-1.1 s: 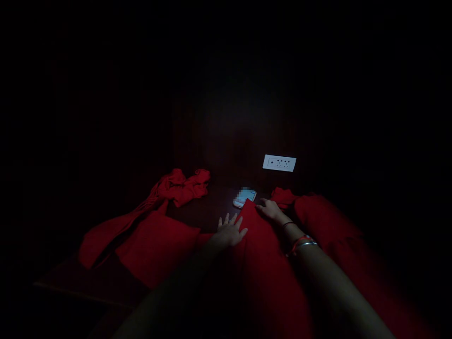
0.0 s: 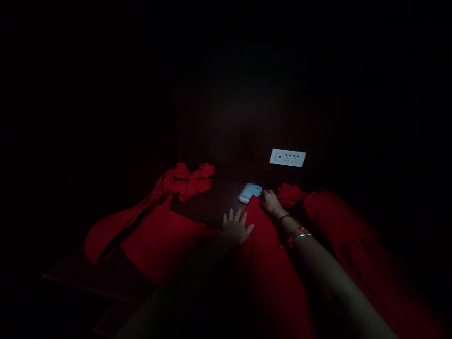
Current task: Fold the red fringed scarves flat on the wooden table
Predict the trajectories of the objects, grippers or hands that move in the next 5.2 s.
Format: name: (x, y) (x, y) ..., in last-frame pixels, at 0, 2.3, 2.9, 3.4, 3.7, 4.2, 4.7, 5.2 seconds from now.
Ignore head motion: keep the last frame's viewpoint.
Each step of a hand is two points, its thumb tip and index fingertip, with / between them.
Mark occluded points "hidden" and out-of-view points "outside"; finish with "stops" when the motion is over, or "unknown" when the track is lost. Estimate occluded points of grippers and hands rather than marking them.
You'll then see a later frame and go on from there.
red fringed scarf: (257, 243) (278, 280) (276, 281) (292, 259) (291, 261) (282, 260) (275, 258) (297, 274)
left hand: (254, 225)/(246, 213) (257, 235)/(250, 204) (246, 220)/(249, 217) (251, 231)/(249, 221) (250, 228)/(250, 216) (251, 259)/(253, 234) (255, 240)/(252, 225) (292, 257)/(289, 238)
right hand: (261, 200)/(259, 196) (296, 229)/(292, 214) (298, 251)/(280, 236) unknown

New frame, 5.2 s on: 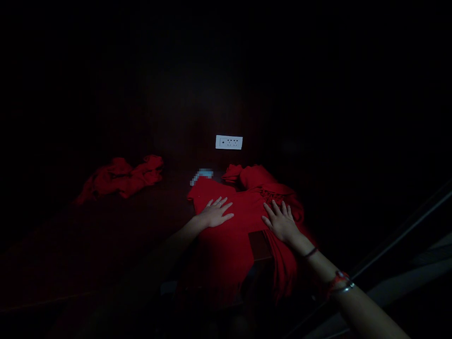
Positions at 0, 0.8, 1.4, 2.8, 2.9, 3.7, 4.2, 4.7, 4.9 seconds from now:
red fringed scarf: (237, 226) (230, 223) (201, 220) (196, 218) (196, 217) (202, 216) (199, 217) (204, 215) (199, 217)
left hand: (232, 216)/(231, 204) (215, 220)/(217, 207) (185, 223)/(186, 207) (182, 222)/(188, 204) (184, 222)/(189, 205) (180, 212)/(193, 203) (184, 234)/(191, 214) (193, 219)/(196, 206) (187, 221)/(189, 208)
right hand: (263, 218)/(265, 205) (290, 185)/(286, 183) (255, 181)/(252, 180) (204, 211)/(202, 201) (205, 224)/(204, 206) (232, 211)/(226, 208) (215, 228)/(209, 215) (220, 214)/(217, 205) (206, 216)/(203, 204)

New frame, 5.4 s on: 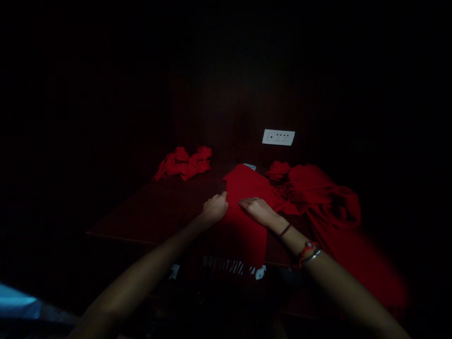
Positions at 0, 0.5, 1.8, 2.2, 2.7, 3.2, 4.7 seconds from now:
left hand: (226, 204)/(227, 196) (224, 202)/(223, 200) (214, 205)/(219, 200) (214, 204)/(218, 203) (220, 220)/(230, 213) (235, 200)/(230, 188) (235, 210)/(237, 193)
right hand: (245, 208)/(239, 205) (241, 203)/(235, 201) (256, 208)/(241, 204) (247, 215)/(240, 201) (255, 227)/(252, 208) (250, 204)/(252, 192) (262, 216)/(253, 209)

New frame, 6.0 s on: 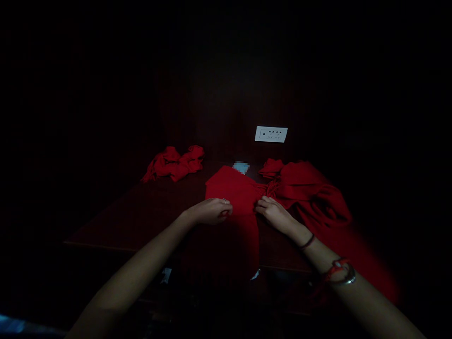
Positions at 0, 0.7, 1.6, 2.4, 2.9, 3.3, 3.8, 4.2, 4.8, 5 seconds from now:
left hand: (223, 215)/(227, 217) (208, 217)/(210, 219) (223, 218)/(225, 219) (242, 204)/(238, 191) (240, 201)/(236, 189) (238, 200)/(235, 188) (237, 200)/(230, 189) (219, 191)/(208, 184) (232, 200)/(225, 189) (230, 205)/(223, 192)
right hand: (259, 211)/(255, 213) (257, 216)/(254, 218) (261, 211)/(258, 211) (322, 166)/(318, 165) (280, 180)/(277, 170) (269, 178)/(271, 177) (249, 191)/(250, 183) (244, 198)/(248, 188) (245, 201)/(246, 190) (235, 209)/(236, 192)

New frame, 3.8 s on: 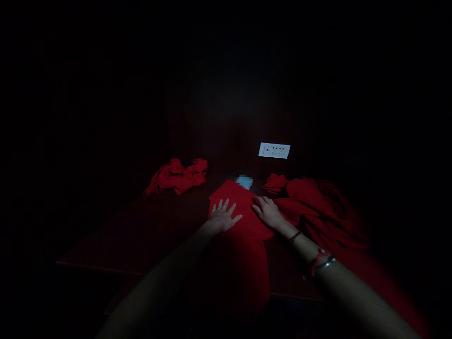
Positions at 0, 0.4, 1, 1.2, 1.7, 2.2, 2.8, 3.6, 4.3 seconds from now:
red fringed scarf: (242, 224) (238, 223) (242, 223) (239, 222) (238, 223) (234, 224) (232, 223) (239, 222) (244, 219)
left hand: (243, 215)/(235, 203) (224, 205)/(212, 198) (237, 216)/(229, 204) (236, 221)/(228, 207) (233, 247)/(233, 212) (229, 209)/(223, 199) (226, 210)/(222, 200) unknown
right hand: (254, 206)/(255, 198) (250, 214)/(253, 203) (252, 218)/(252, 205) (242, 226)/(241, 208) (242, 233)/(241, 213) (236, 217)/(240, 203) (232, 211)/(232, 201) (251, 213)/(254, 203) (315, 191)/(315, 194)

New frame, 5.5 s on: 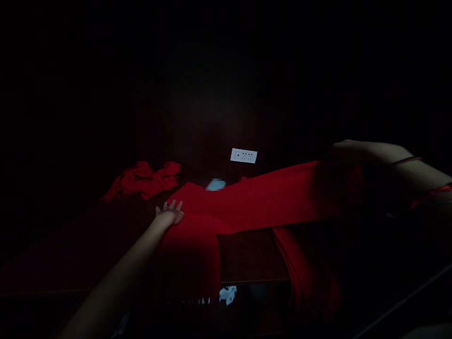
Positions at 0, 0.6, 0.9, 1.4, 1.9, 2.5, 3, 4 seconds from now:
red fringed scarf: (219, 215) (206, 221) (210, 222) stops
left hand: (183, 211)/(180, 202) (204, 219)/(196, 201) (203, 226)/(195, 200) (200, 229)/(196, 200) (203, 220)/(196, 203) (195, 221)/(189, 201) (182, 211)/(179, 203) (203, 216)/(200, 203)

